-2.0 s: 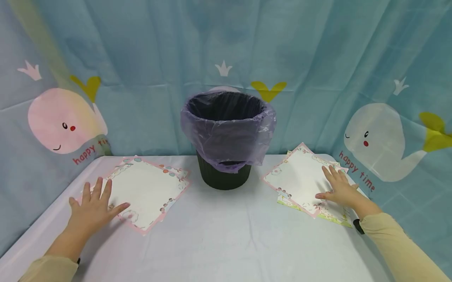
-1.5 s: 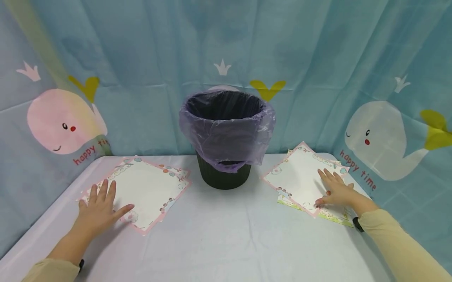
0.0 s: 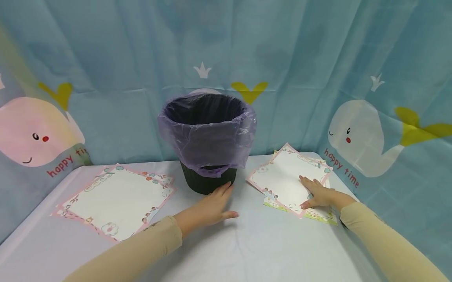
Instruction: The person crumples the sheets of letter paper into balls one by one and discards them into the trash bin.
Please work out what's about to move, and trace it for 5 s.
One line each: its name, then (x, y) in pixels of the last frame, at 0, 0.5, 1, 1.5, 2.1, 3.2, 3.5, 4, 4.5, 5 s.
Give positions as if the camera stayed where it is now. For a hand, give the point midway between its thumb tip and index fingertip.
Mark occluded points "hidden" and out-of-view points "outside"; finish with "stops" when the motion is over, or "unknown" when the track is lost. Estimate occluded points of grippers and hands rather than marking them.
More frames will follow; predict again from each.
pink-bordered letter paper sheet: (288, 179) (283, 181) (263, 192) (243, 198) (215, 190) (190, 183) (194, 180) (197, 183) (196, 186) (202, 195)
left hand: (231, 202) (242, 195) (242, 196) (231, 202) (213, 195) (180, 169) (179, 169) (184, 171) (177, 158) (195, 170)
right hand: (297, 193) (296, 192) (289, 189) (262, 189) (219, 185) (183, 174) (189, 168) (196, 179) (179, 191) (188, 203)

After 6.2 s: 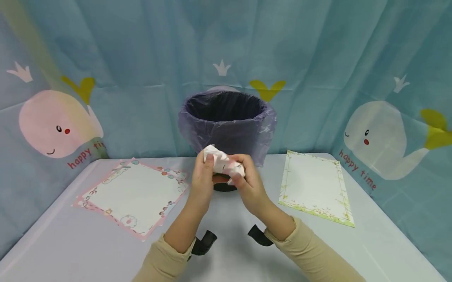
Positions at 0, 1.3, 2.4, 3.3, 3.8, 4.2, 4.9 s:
pink-bordered letter paper sheet: (222, 163) (221, 176) (218, 167) (230, 174) (230, 175) (235, 177) (243, 195)
left hand: (210, 150) (206, 166) (216, 162) (215, 171) (216, 168) (228, 177) (233, 195)
right hand: (226, 166) (216, 176) (228, 164) (227, 176) (225, 178) (235, 180) (234, 200)

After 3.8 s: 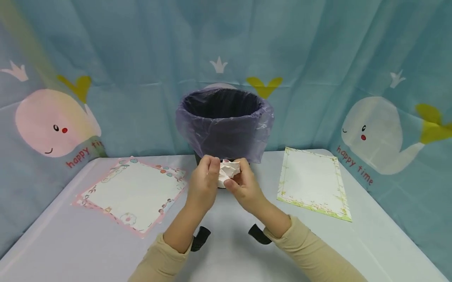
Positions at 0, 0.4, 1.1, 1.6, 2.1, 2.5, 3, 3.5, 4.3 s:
pink-bordered letter paper sheet: (227, 172) (232, 174) (241, 191) (234, 181) (228, 168) (234, 165) (238, 168) (243, 167) (251, 76)
left hand: (213, 165) (226, 173) (230, 192) (225, 182) (224, 166) (225, 162) (228, 168) unknown
right hand: (223, 175) (232, 177) (231, 196) (237, 187) (227, 162) (234, 159) (229, 169) (234, 165) (246, 76)

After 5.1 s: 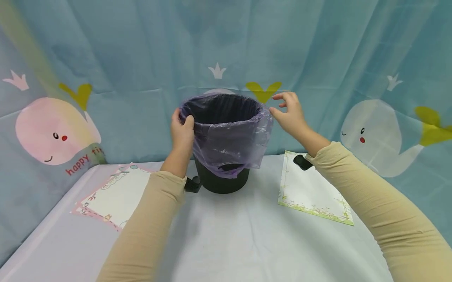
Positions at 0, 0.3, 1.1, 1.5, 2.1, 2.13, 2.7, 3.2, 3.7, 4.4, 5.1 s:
green-bordered letter paper sheet: (313, 187) (313, 187) (313, 187) (313, 187) (313, 187) (313, 187) (312, 186) (304, 193) (282, 198) (244, 191) (225, 180)

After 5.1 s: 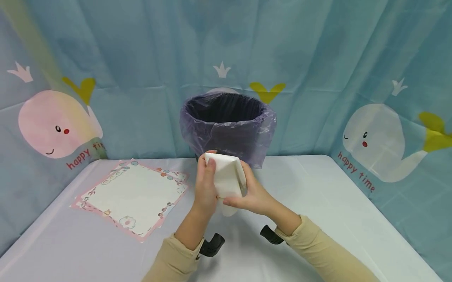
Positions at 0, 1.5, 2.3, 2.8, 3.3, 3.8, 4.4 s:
green-bordered letter paper sheet: (228, 179) (221, 189) (229, 185) (226, 176) (235, 190) (235, 185) (229, 181)
left hand: (211, 155) (200, 160) (221, 177) (203, 169) (214, 174) (218, 171) (205, 158)
right hand: (223, 182) (223, 187) (238, 180) (226, 172) (229, 185) (232, 183) (227, 179)

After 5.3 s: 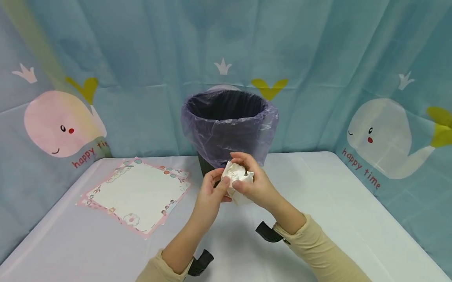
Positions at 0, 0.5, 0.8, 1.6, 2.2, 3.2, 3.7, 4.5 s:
green-bordered letter paper sheet: (237, 178) (226, 175) (226, 174) (229, 167) (233, 181) (233, 192) stops
left hand: (222, 174) (212, 172) (211, 174) (221, 166) (221, 179) (228, 183) unknown
right hand: (227, 167) (217, 171) (221, 170) (221, 169) (227, 178) (227, 199) (228, 201) (230, 197)

